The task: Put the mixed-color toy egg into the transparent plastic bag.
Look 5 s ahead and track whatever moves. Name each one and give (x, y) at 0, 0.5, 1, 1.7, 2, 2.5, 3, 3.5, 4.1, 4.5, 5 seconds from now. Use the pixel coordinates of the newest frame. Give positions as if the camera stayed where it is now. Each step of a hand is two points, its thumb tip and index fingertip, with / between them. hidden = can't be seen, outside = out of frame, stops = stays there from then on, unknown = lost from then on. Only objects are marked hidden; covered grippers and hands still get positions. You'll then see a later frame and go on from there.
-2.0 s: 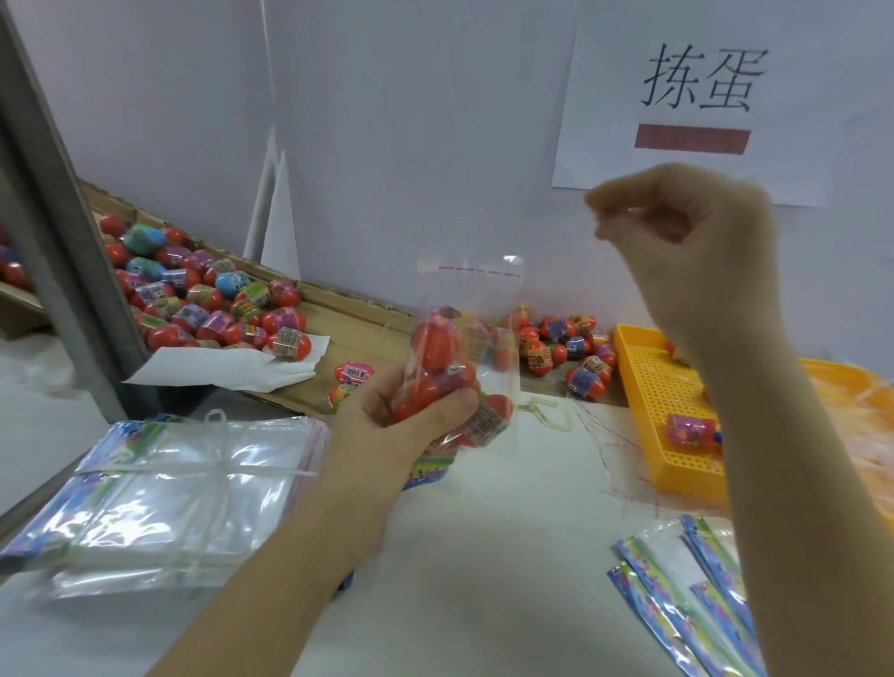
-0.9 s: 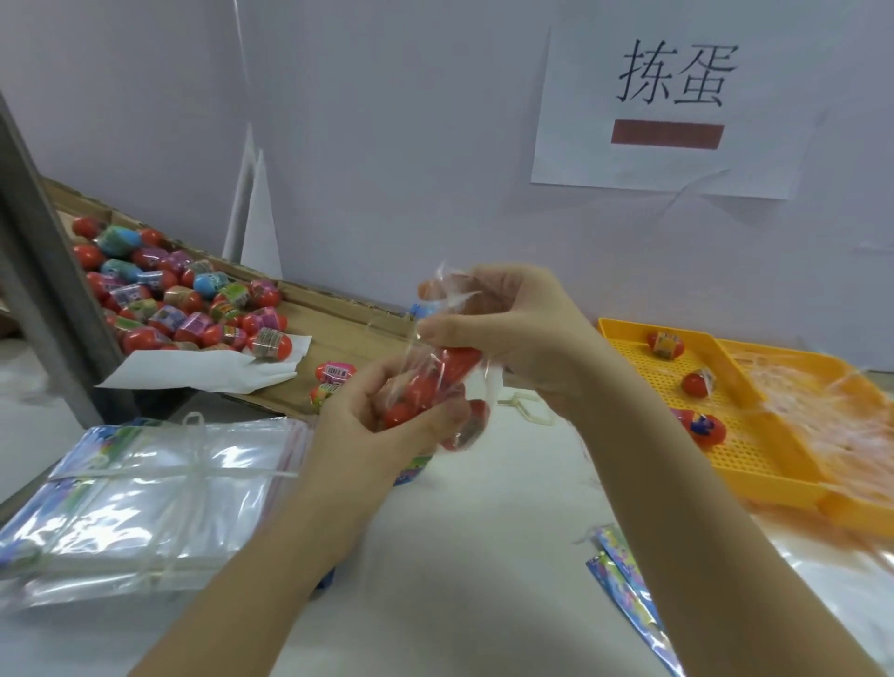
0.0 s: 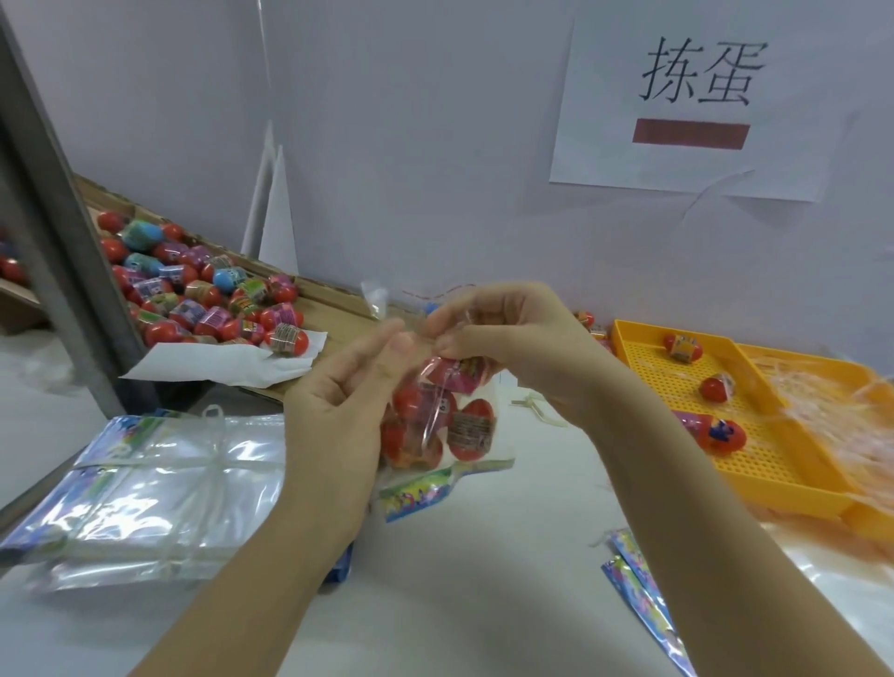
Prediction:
clear bag of red and pink toy eggs: (436, 405) (432, 430) (426, 437) (435, 452) (440, 462) (433, 453) (445, 467) (430, 444) (412, 431) (420, 430) (417, 410)
thin translucent adhesive liner strip: hidden hidden hidden (453, 343) (456, 343) (460, 342) (500, 324) (536, 307) hidden hidden hidden
left hand: (404, 346)/(413, 320) (399, 342)/(395, 303) (405, 361)/(417, 317) (414, 360)/(421, 319) (427, 368)/(442, 321) (404, 360)/(415, 323) (429, 372)/(440, 329) (386, 353)/(395, 314) (361, 347)/(371, 323) (371, 339)/(366, 306) (389, 331)/(358, 304)
right hand: (439, 348)/(427, 334) (400, 319)/(388, 310) (432, 331)/(435, 333) (480, 335)/(471, 331) (440, 343)/(442, 340) (531, 288)/(532, 289) (432, 347)/(441, 342) (580, 266)/(581, 273) (603, 405)/(577, 356) (508, 314)/(474, 263) (411, 352)/(410, 359)

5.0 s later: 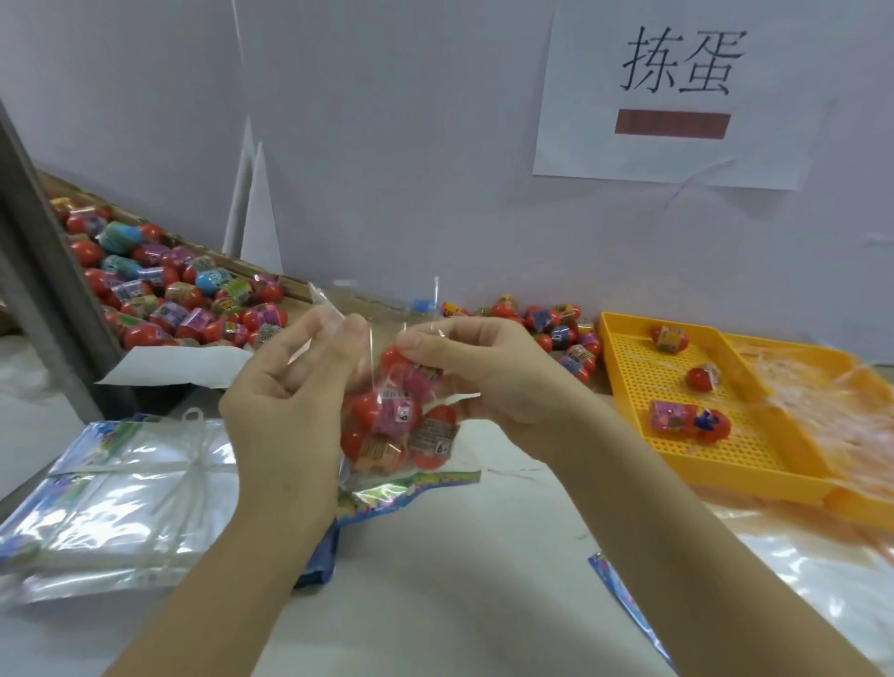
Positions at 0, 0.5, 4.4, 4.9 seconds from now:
clear bag of red and pink toy eggs: (398, 408) (410, 387) hidden hidden
left hand: (365, 327)/(337, 301) (385, 339)/(396, 334) unknown
right hand: (391, 349)/(391, 355) (420, 324)/(417, 330) unknown

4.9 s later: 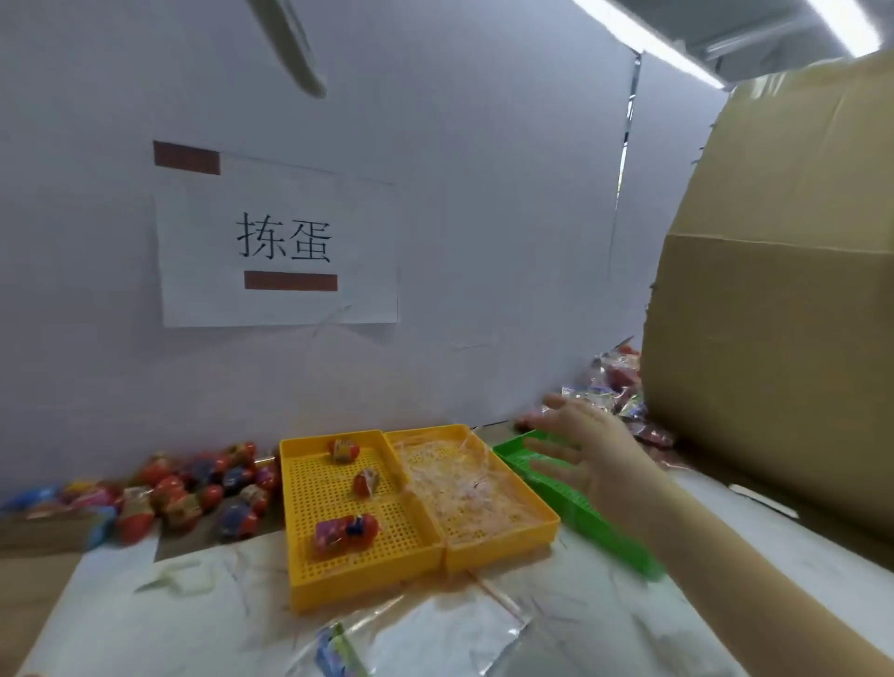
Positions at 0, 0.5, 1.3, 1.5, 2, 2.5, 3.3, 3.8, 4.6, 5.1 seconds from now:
clear plastic bag with colorful header: hidden (423, 667) outside outside outside outside outside outside outside outside
red toy egg with blue wrapper: (240, 521) (240, 521) (231, 518) (199, 528) (23, 580) (25, 664) (29, 542) (6, 577) (25, 614) outside
right hand: (538, 415)/(530, 406) (402, 631)/(401, 635) (228, 515)/(218, 473) (227, 519)/(225, 493) (64, 601)/outside outside (22, 605)/(1, 491) outside (56, 645)/outside outside

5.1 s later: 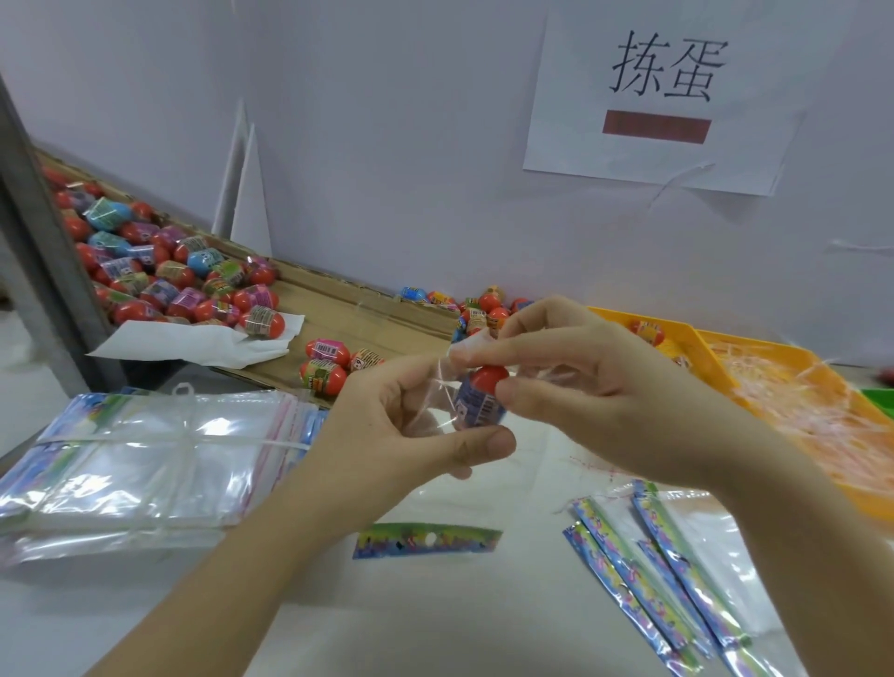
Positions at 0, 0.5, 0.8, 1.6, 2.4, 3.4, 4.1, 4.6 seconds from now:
clear plastic bag with colorful header: (461, 447) (459, 416) (461, 417) (446, 366) (391, 332) (440, 374) (433, 374) (434, 388)
red toy egg with blue wrapper: (482, 396) (452, 363) (450, 344) (426, 381) (369, 365) (413, 412) (403, 421) (424, 435)
red toy egg with brown wrapper: hidden hidden hidden hidden (499, 267) (439, 302) (444, 307) (452, 343)
left hand: (515, 441)/(511, 373) (473, 387)/(487, 376) (476, 365)/(480, 340) (451, 383)/(458, 369) (421, 376)/(394, 325) (432, 356)/(445, 325) (454, 386)/(417, 317) (464, 388)/(453, 302)
right hand: (488, 387)/(442, 353) (482, 415)/(469, 317) (485, 370)/(476, 288) (482, 349)/(469, 321) (482, 270)/(497, 258) (446, 291)/(431, 270) (453, 291)/(438, 283) (458, 334)/(443, 317)

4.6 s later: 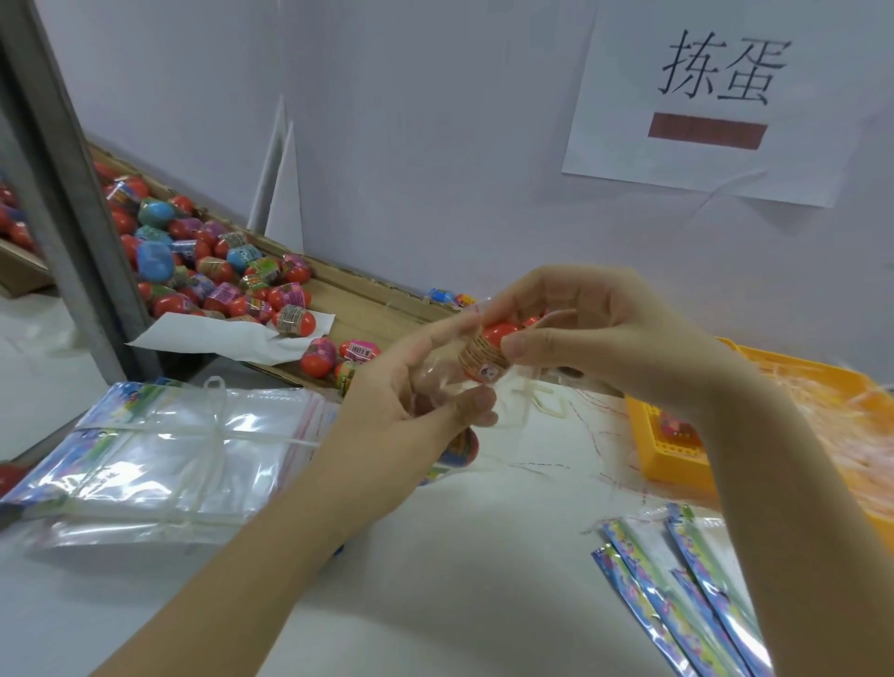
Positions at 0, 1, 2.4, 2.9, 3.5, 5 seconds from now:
clear plastic bag with colorful header: (468, 398) (467, 418) (386, 309) (385, 300) (434, 327) (454, 382)
red toy egg with blue wrapper: (455, 447) (446, 455) (423, 337) (421, 330) (445, 362) (458, 407)
red toy egg with brown wrapper: (489, 352) (448, 371) (380, 347) (361, 331) (404, 365) (435, 386)
red toy egg with green and white wrapper: (349, 375) hidden hidden hidden (579, 200) (469, 269)
red toy egg with orange wrapper: hidden hidden hidden hidden (604, 280) (518, 329)
left hand: (499, 400)/(491, 309) (494, 377)/(491, 338) (383, 304)/(397, 315) (414, 330)/(380, 283) (460, 372)/(434, 300) (437, 359)/(462, 304)
right hand: (495, 344)/(481, 325) (498, 349)/(478, 329) (468, 298)/(466, 284) (373, 396)/(364, 373) (568, 237)/(546, 195) (489, 267)/(483, 260)

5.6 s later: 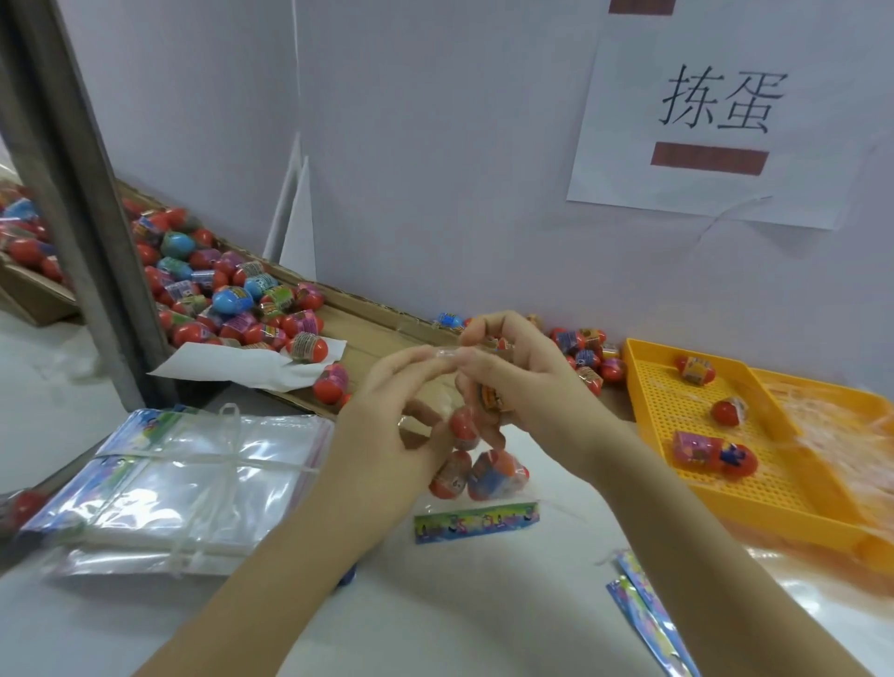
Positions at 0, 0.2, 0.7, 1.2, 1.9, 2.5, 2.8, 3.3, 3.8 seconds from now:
clear plastic bag with colorful header: (475, 447) (471, 446) (463, 442) (462, 433) (469, 386) (435, 397) (431, 393) (452, 405) (447, 432)
red toy egg with blue wrapper: (492, 475) (494, 466) (482, 466) (481, 461) (470, 433) (458, 431) (453, 426) (471, 455) (459, 484)
red toy egg with brown wrapper: (450, 473) (452, 473) (440, 474) (436, 468) (425, 451) (415, 437) (407, 428) (415, 451) (418, 473)
red toy egg with green and white wrapper: (465, 427) (461, 422) (472, 433) (466, 430) (472, 398) (457, 394) (458, 380) (477, 403) (473, 437)
red toy egg with orange wrapper: (492, 395) (511, 384) (507, 307) (465, 379) (465, 357) (425, 372) (427, 386) (431, 409) (438, 426)
left hand: (454, 416)/(472, 358) (463, 406)/(465, 393) (452, 396)/(458, 404) (448, 379)/(456, 389) (474, 412)/(460, 359) (450, 375)/(452, 357) (428, 365)/(435, 351) (444, 365)/(458, 337) (432, 363)/(439, 305)
right hand: (455, 353)/(459, 346) (473, 339)/(482, 338) (496, 335)/(508, 288) (472, 307)/(477, 256) (476, 333)/(444, 329) (460, 360)/(439, 319) (428, 395)/(425, 359) (466, 329)/(497, 274) (481, 320)/(471, 305)

